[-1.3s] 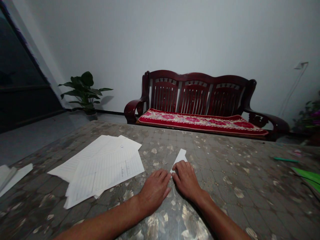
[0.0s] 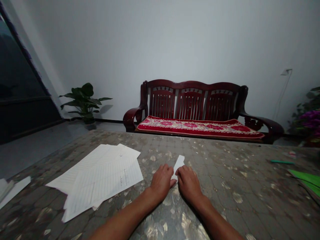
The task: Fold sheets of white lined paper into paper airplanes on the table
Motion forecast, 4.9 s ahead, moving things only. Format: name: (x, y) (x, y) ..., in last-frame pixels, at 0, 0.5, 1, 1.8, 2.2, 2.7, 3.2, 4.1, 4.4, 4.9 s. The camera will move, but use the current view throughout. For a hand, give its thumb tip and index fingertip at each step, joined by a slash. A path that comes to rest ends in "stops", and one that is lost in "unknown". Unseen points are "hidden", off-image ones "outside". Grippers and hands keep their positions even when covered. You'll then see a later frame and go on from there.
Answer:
partly folded white paper airplane: (178, 166) (177, 170) (185, 165) (179, 165) (182, 165) (176, 160) (171, 163) stops
left hand: (173, 180)/(173, 175) (175, 185)/(175, 174) (174, 174)/(174, 172) (171, 173)/(174, 161) (169, 170)/(172, 171) (174, 169)/(172, 170) (168, 175)/(174, 166) (172, 175)/(176, 166) (173, 176)/(176, 172) (174, 174)/(179, 171)
right hand: (181, 175)/(177, 176) (183, 175)/(178, 175) (189, 163)/(191, 156) (192, 171)/(185, 163) (191, 170)/(186, 158) (179, 179)/(174, 165) (185, 172)/(178, 171) (184, 169)/(181, 171) (184, 169)/(182, 172) (186, 178)/(181, 174)

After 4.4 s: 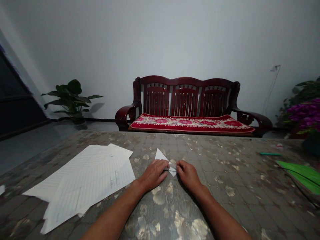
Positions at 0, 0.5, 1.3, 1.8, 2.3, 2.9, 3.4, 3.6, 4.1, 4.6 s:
right hand: (178, 167)/(175, 169) (180, 176)/(174, 172) (176, 174)/(174, 175) (176, 173)/(174, 175) stops

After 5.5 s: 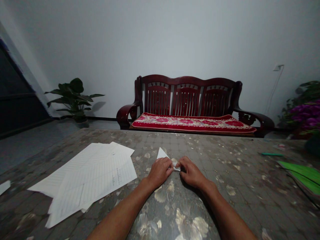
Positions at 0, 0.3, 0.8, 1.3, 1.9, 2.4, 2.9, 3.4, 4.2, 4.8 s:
partly folded white paper airplane: (163, 156) (163, 156) (163, 156) (164, 156) (163, 155) (164, 156) (163, 155) (164, 156) (165, 160) (170, 167)
left hand: (173, 168)/(172, 169) (172, 167)/(171, 168) (172, 167)/(172, 168) (174, 166)/(173, 168) (172, 167)/(173, 168) (171, 167)/(172, 160) (172, 168)/(172, 166) (170, 167)/(171, 165) (165, 180)/(172, 169) (169, 166)/(175, 162)
right hand: (183, 173)/(177, 169) (179, 170)/(175, 158) (180, 167)/(177, 158) (181, 166)/(177, 159) (180, 169)/(177, 159) (179, 167)/(177, 162) (179, 169)/(176, 169) (179, 170)/(175, 170) (179, 175)/(178, 176) (180, 175)/(180, 177)

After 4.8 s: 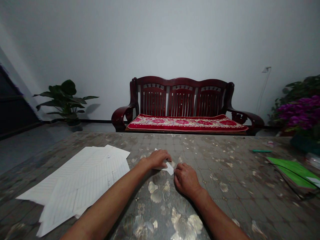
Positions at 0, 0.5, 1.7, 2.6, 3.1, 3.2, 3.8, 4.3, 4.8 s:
partly folded white paper airplane: (166, 167) (161, 177) (174, 162) (175, 162) (175, 161) (175, 161) (177, 160) stops
left hand: (165, 166)/(171, 162) (165, 177)/(167, 167) (160, 173)/(164, 171) (159, 171)/(163, 168) (156, 171)/(162, 168) stops
right hand: (176, 175)/(176, 177) (176, 173)/(176, 175) (172, 178)/(167, 166) (172, 173)/(169, 165) (169, 170)/(168, 170) (167, 172)/(165, 171) (163, 167)/(163, 168) (162, 170)/(160, 168) (163, 170)/(163, 170)

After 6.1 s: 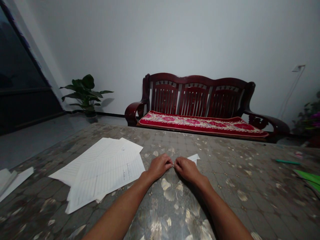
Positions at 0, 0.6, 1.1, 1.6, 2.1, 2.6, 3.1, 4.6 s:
left hand: (171, 164)/(172, 166) (173, 163)/(171, 165) (171, 161)/(171, 163) (171, 161)/(171, 162) (172, 170)/(177, 166) (179, 176)/(178, 163) (180, 177)/(178, 163) (172, 155)/(174, 153)
right hand: (176, 164)/(176, 167) (176, 164)/(177, 166) (178, 163)/(177, 163) (177, 163)/(176, 159) (178, 163)/(176, 157) (179, 163)/(177, 156) (183, 159)/(178, 157) (180, 172)/(175, 166)

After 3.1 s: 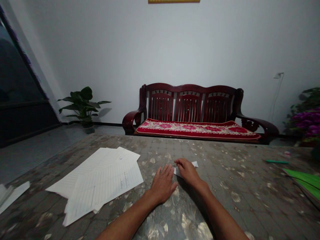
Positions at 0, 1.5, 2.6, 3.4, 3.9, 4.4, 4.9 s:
partly folded white paper airplane: (186, 169) (186, 168) (180, 167) (178, 168) (179, 174) (181, 177) (181, 160)
left hand: (177, 183)/(174, 169) (168, 161)/(170, 159) (175, 179)/(174, 170) (175, 169)/(173, 158) unknown
right hand: (179, 164)/(174, 163) (177, 178)/(171, 172) (187, 171)/(184, 162) (187, 171)/(186, 159) (187, 171)/(185, 160) (188, 171)/(184, 161) (185, 165)/(189, 154)

